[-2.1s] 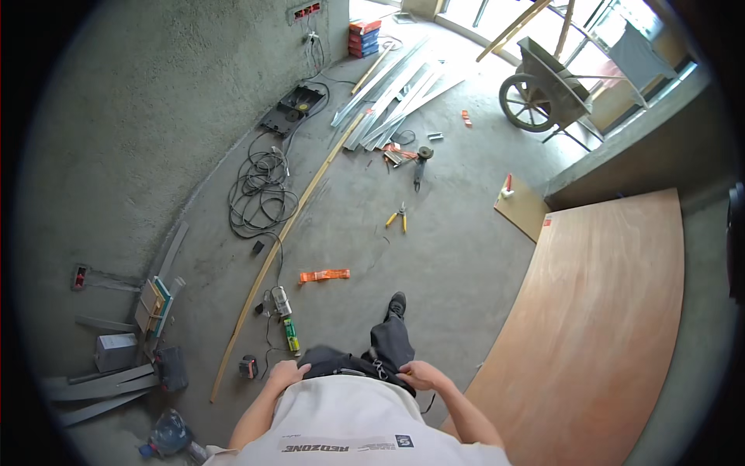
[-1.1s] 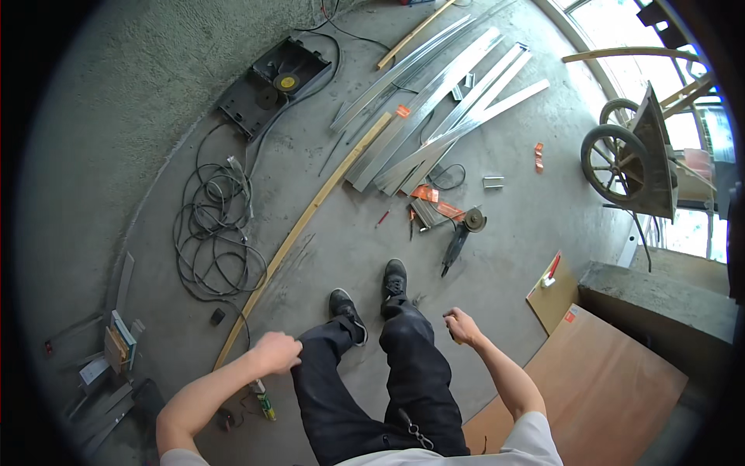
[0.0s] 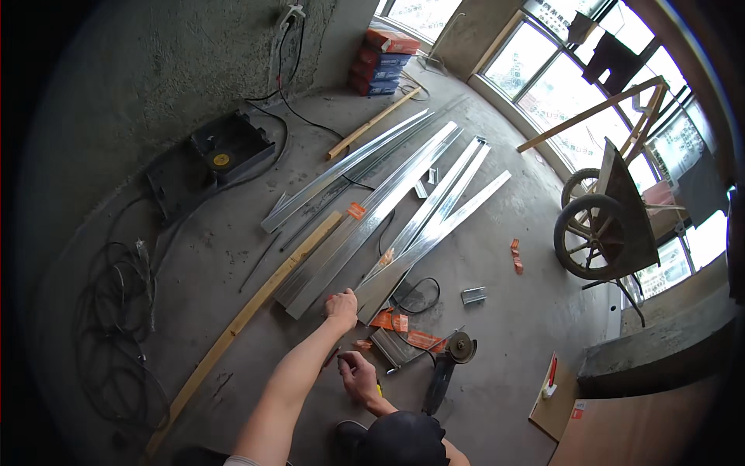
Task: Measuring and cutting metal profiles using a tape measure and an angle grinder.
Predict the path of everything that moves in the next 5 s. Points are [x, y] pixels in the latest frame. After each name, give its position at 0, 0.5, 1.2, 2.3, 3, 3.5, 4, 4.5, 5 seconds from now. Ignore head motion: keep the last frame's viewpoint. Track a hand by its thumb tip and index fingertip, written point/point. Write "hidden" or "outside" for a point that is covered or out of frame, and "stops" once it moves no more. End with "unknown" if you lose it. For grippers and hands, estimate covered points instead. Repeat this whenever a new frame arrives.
long silver metal profile: [436, 235] [379, 278] [354, 322] [241, 417] [249, 423] [287, 411] [292, 404] stops
long silver metal profile: [428, 210] [364, 262] hidden hidden hidden hidden hidden hidden hidden
left hand: [349, 316]/[343, 296] [255, 379]/[245, 361] [261, 426]/[248, 414] [196, 452]/[203, 432] [145, 459]/[136, 464] outside [129, 465]/outside [124, 462]/outside [120, 452]/[120, 457]
right hand: [340, 360]/[340, 355] [381, 320]/[363, 324] [330, 319]/[329, 318] [349, 370]/[338, 360] [361, 369]/[346, 357] [351, 377]/[336, 363] [340, 377]/[333, 366] stops

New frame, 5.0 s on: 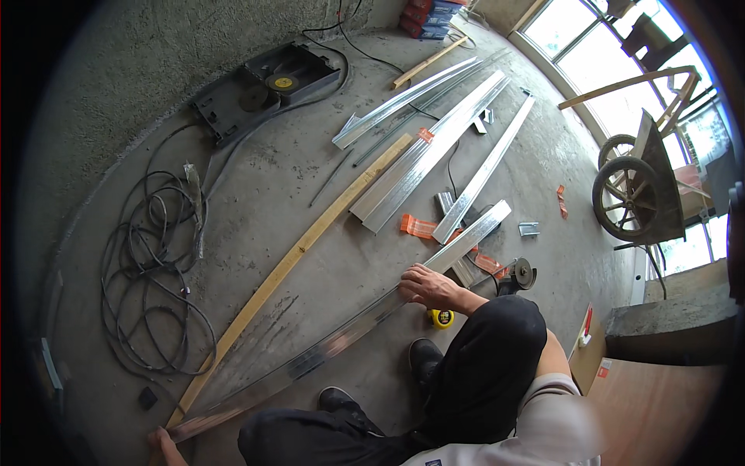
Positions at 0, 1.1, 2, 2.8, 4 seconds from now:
long silver metal profile: [359, 326] [358, 318] [351, 323] [357, 315] [364, 312]
red pencil: hidden hidden hidden [415, 248] [437, 297]
left hand: [145, 410]/[145, 416] [146, 393]/[143, 401] [325, 355]/[315, 329] [311, 359]/[301, 335] [344, 362]/[342, 353]
right hand: [412, 303]/[400, 285] [401, 299]/[388, 284] [400, 267]/[400, 264] [411, 255]/[410, 253] [430, 326]/[434, 310]

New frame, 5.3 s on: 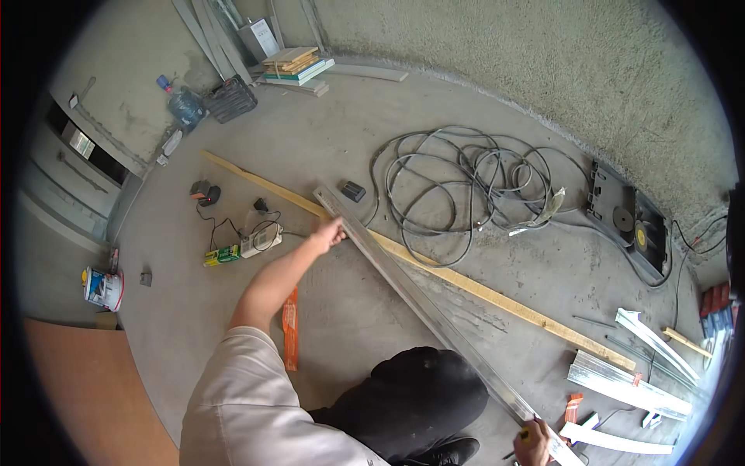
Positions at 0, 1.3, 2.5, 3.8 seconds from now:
yellow tape measure: [526, 436] [542, 439] [537, 446] [537, 446]
left hand: [342, 218]/[342, 224] [387, 231]/[382, 231] [524, 423]/[523, 416] [526, 422]/[525, 415]
right hand: [518, 435]/[526, 422] [532, 444]/[547, 427] [512, 428]/[516, 423] [508, 423]/[512, 418]

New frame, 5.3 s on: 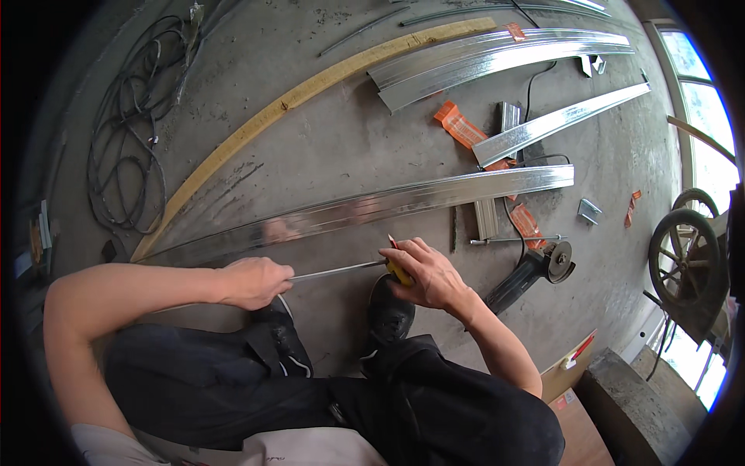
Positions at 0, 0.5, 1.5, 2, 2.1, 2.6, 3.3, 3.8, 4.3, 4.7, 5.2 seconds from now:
long silver metal profile: [349, 212] [349, 212] [349, 212] [349, 212] [349, 212] [349, 212] [293, 226] [317, 188] [275, 118] [359, 149] [370, 145]
yellow tape measure: [399, 271] [391, 272] [426, 261] stops
dark angle grinder: [529, 273] [529, 273] [530, 278] [467, 246] [456, 246] [445, 243] [492, 238] [480, 233] [582, 276] [538, 264] [527, 222]
red pencil: [393, 245] [392, 248] [438, 211] stops
left hand: [283, 288]/[276, 284] [370, 273]/[376, 257] [349, 296]/[355, 293] [435, 330]/[440, 289] [431, 327]/[437, 281] [391, 325]/[417, 313] [346, 241]/[330, 184] [316, 209]/[307, 181] [323, 144]/[303, 105] [372, 193]/[335, 157] [377, 177]/[343, 144]
right hand: [396, 285]/[385, 250] [384, 288]/[380, 254] [519, 270]/[519, 275] [438, 260]/[453, 237] [437, 262]/[437, 233] [442, 239]/[434, 226] [469, 249]/[492, 233] [463, 258]/[500, 251] [548, 282]/[575, 273] [501, 268]/[532, 258] [488, 241]/[520, 223]

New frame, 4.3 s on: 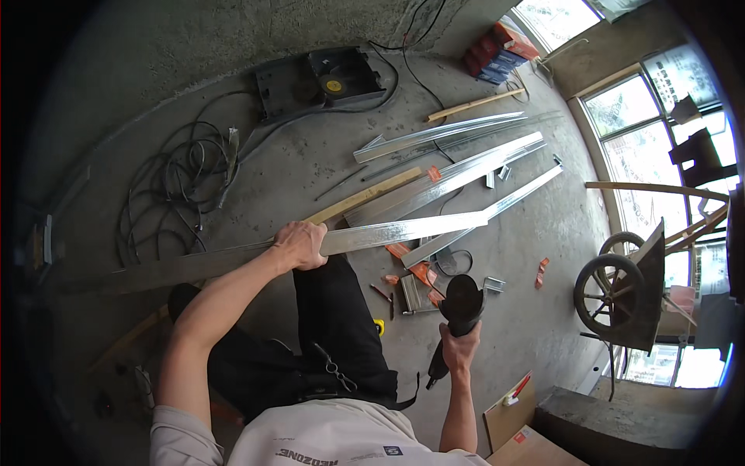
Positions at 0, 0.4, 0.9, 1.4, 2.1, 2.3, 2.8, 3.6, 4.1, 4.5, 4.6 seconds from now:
long silver metal profile: [305, 247] [336, 263] [339, 263] [340, 264] [340, 266] [339, 266] [332, 265] [315, 268] stops
dark angle grinder: [458, 317] [430, 313] [420, 293] [417, 289] [415, 281] [415, 282] [416, 282] [415, 267] [415, 274] stops
left hand: [325, 261]/[314, 239] [346, 286]/[326, 266] [348, 278]/[330, 259] [351, 276]/[332, 259] [353, 277]/[333, 261] [353, 276]/[334, 261] [355, 274]/[336, 258] stops
right hand: [444, 326]/[463, 319] [416, 321]/[435, 315] [407, 308]/[425, 297] [406, 306]/[426, 296] [404, 295]/[431, 280] [405, 298]/[429, 282] [413, 298]/[431, 284] [412, 278]/[433, 268] [416, 291]/[435, 276] stops

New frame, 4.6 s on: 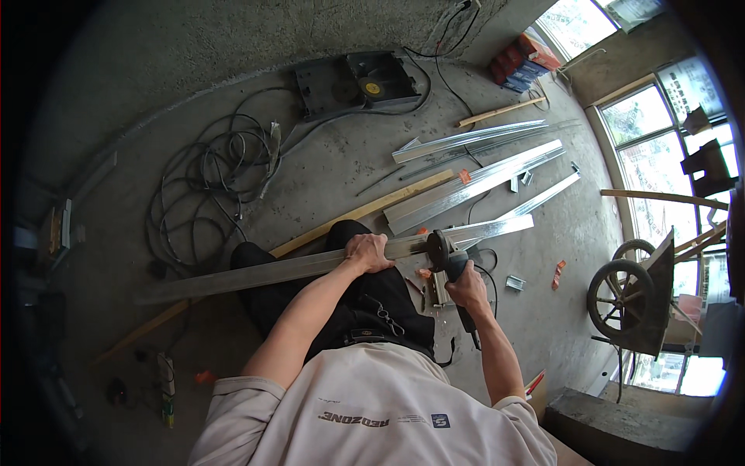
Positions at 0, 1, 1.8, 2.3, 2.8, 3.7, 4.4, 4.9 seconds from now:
long silver metal profile: [349, 257] [347, 257] [358, 226] [364, 232] [365, 233] [387, 254] [391, 259] [392, 259]
dark angle grinder: [454, 267] [456, 270] [445, 313] [447, 302] [448, 294] [463, 300] [456, 291] [455, 289]
left hand: [394, 263]/[378, 247] [393, 262]/[379, 246] [369, 236]/[356, 224] [371, 228]/[352, 234] [372, 238]/[358, 231] [395, 266]/[377, 253] stops
right hand: [450, 283]/[466, 270] [454, 286]/[468, 270] [438, 326]/[455, 320] [439, 313]/[456, 309] [438, 305]/[455, 300] [454, 310]/[470, 305] [450, 304]/[466, 292] [449, 305]/[465, 292]

